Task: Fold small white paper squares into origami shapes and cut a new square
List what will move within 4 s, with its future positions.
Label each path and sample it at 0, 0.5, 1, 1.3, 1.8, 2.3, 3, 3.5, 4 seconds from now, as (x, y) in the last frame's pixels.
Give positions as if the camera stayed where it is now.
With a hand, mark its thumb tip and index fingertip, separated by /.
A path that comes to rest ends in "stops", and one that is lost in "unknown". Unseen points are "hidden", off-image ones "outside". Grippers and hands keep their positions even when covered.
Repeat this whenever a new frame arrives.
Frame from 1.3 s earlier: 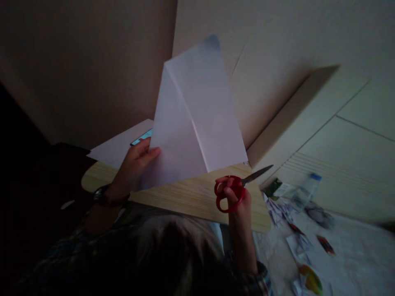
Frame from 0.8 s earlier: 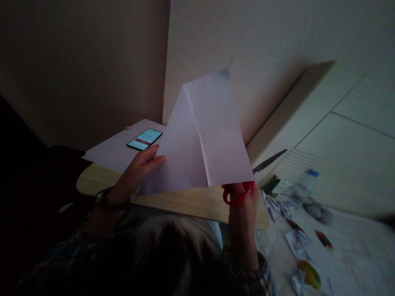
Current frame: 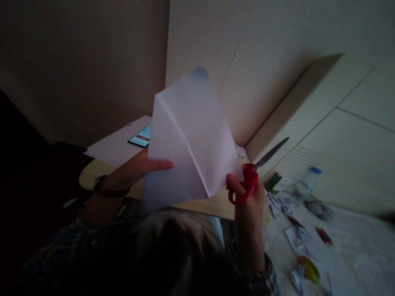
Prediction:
folded white paper sheet: (184, 148) (182, 147) (165, 131) (156, 124) (166, 130) (171, 135) (169, 134) (167, 134) (166, 135)
red-handled scissors: (253, 171) (252, 169) (227, 179) (219, 193) (209, 197) (210, 197) (207, 198) stops
left hand: (174, 164)/(174, 151) (172, 163)/(173, 148) (158, 147)/(157, 137) (153, 143)/(153, 132) (162, 147)/(160, 135) (165, 150)/(163, 140) (162, 152)/(163, 141) stops
right hand: (229, 174)/(237, 171) (231, 172)/(236, 172) (216, 186)/(220, 189) (216, 203)/(212, 202) (209, 206)/(206, 213) (211, 204)/(205, 214) (213, 208)/(204, 219) (213, 209)/(205, 221) (210, 204)/(205, 220)

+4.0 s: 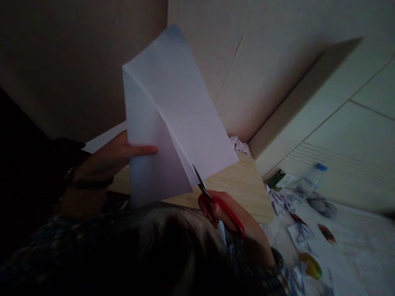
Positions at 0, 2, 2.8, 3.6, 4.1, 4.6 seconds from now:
folded white paper sheet: (165, 130) (180, 158) (182, 161) stops
red-handled scissors: (210, 198) (217, 195) (217, 207) (214, 209) stops
left hand: (161, 149)/(160, 137) (152, 113)/(163, 108) (175, 139)/(158, 95) (170, 150)/(154, 100) (168, 149)/(152, 99) (168, 149)/(152, 97)
right hand: (214, 205)/(208, 220) (218, 203)/(218, 215) (221, 219)/(217, 229) (218, 218)/(218, 237) (216, 218)/(220, 238) (214, 217)/(218, 233)

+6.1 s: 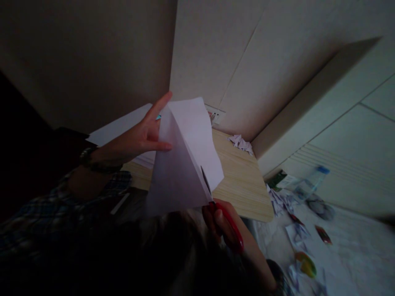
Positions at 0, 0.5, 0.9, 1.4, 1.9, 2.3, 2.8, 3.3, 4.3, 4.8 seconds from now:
folded white paper sheet: (182, 163) (182, 166) (181, 167) (181, 169) (181, 170) (180, 170) (178, 172) (180, 173) stops
left hand: (178, 149)/(167, 95) (176, 151)/(173, 97) (177, 152)/(179, 98) (178, 156)/(182, 101) (177, 154)/(180, 101) (179, 154)/(179, 103) (180, 152)/(179, 106) (179, 153)/(179, 105) (178, 154)/(181, 104) (180, 152)/(185, 103)
right hand: (217, 209)/(212, 232) (215, 215)/(209, 229) (216, 214)/(208, 232) (214, 210)/(197, 221) (213, 207)/(207, 228) (213, 207)/(207, 226) (213, 204)/(208, 232) (214, 206)/(209, 230) (214, 209)/(207, 229) unknown

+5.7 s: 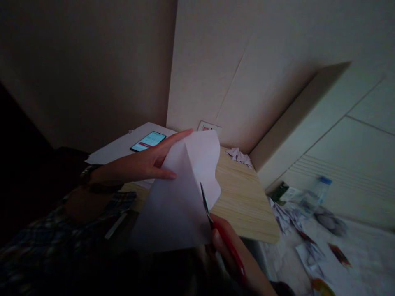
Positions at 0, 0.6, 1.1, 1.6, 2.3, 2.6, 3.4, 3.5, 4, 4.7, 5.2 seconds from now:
folded white paper sheet: (179, 200) (181, 198) (182, 196) (182, 198) (183, 197) (183, 197) (184, 200) (184, 200) (186, 199) (190, 195) (193, 196)
red-handled scissors: (213, 225) (213, 224) (213, 224) (211, 226) (213, 223) (213, 223) (213, 223) (212, 222) (215, 220) (216, 217) (217, 213)
left hand: (181, 179)/(193, 130) (182, 179)/(193, 131) (182, 180)/(194, 130) (182, 182)/(196, 134) (182, 185)/(198, 133) (181, 187)/(197, 133) (184, 187)/(200, 135) (184, 187)/(200, 134) (185, 189)/(197, 130) (202, 172)/(195, 149) (200, 174)/(199, 153)
right hand: (210, 230)/(191, 236) (211, 227)/(193, 243) (211, 229)/(197, 247) (211, 233)/(189, 242) (212, 229)/(200, 246) (211, 230)/(195, 247) (211, 229)/(189, 234) (213, 228)/(189, 231) (213, 229)/(200, 246) (215, 221)/(201, 234) (217, 216)/(195, 227)

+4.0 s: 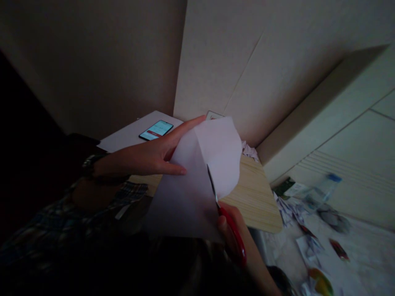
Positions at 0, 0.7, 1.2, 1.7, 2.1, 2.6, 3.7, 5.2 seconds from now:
folded white paper sheet: (193, 187) (197, 183) (199, 185) (201, 184) (200, 184) (200, 187) (201, 188) (199, 191)
red-handled scissors: (220, 208) (221, 206) (222, 202) (225, 200) (225, 200) (224, 200) (224, 196) (223, 197)
left hand: (191, 177)/(206, 119) (209, 162)/(203, 138) (207, 164)/(207, 142) (209, 163)/(209, 143) (210, 162)/(211, 144) (216, 161)/(213, 163) (216, 161)/(212, 161) (217, 161)/(217, 161)
right hand: (219, 217)/(204, 231) (220, 209)/(205, 220) (223, 205)/(200, 213) (226, 205)/(204, 216) (225, 205)/(212, 219) (227, 208)/(205, 216) (227, 200)/(205, 213) (225, 202)/(209, 217)

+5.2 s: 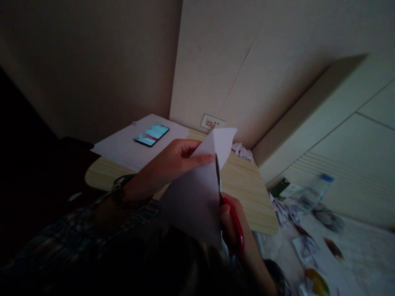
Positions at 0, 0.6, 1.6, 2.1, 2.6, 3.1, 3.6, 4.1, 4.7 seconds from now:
folded white paper sheet: (197, 194) (198, 196) (199, 197) (198, 200) (197, 200) (196, 191) (196, 191) (193, 188) (184, 177)
red-handled scissors: (222, 199) (221, 196) (223, 198) (223, 195) (222, 190) (219, 171) (218, 168) (226, 159) (207, 171)
left hand: (215, 164)/(215, 163) (215, 160)/(215, 164) (214, 156)/(202, 166) (216, 161)/(208, 167) (215, 160)/(207, 166) (217, 151)/(212, 153) (218, 151)/(212, 151) (216, 153)/(206, 154) (198, 132)/(191, 135)
right hand: (224, 204)/(207, 220) (224, 201)/(212, 220) (226, 201)/(209, 218) (224, 198)/(208, 213) (222, 193)/(211, 210) (220, 171)/(213, 191) (217, 164)/(210, 185) (224, 154)/(217, 177) (206, 175)/(206, 173)

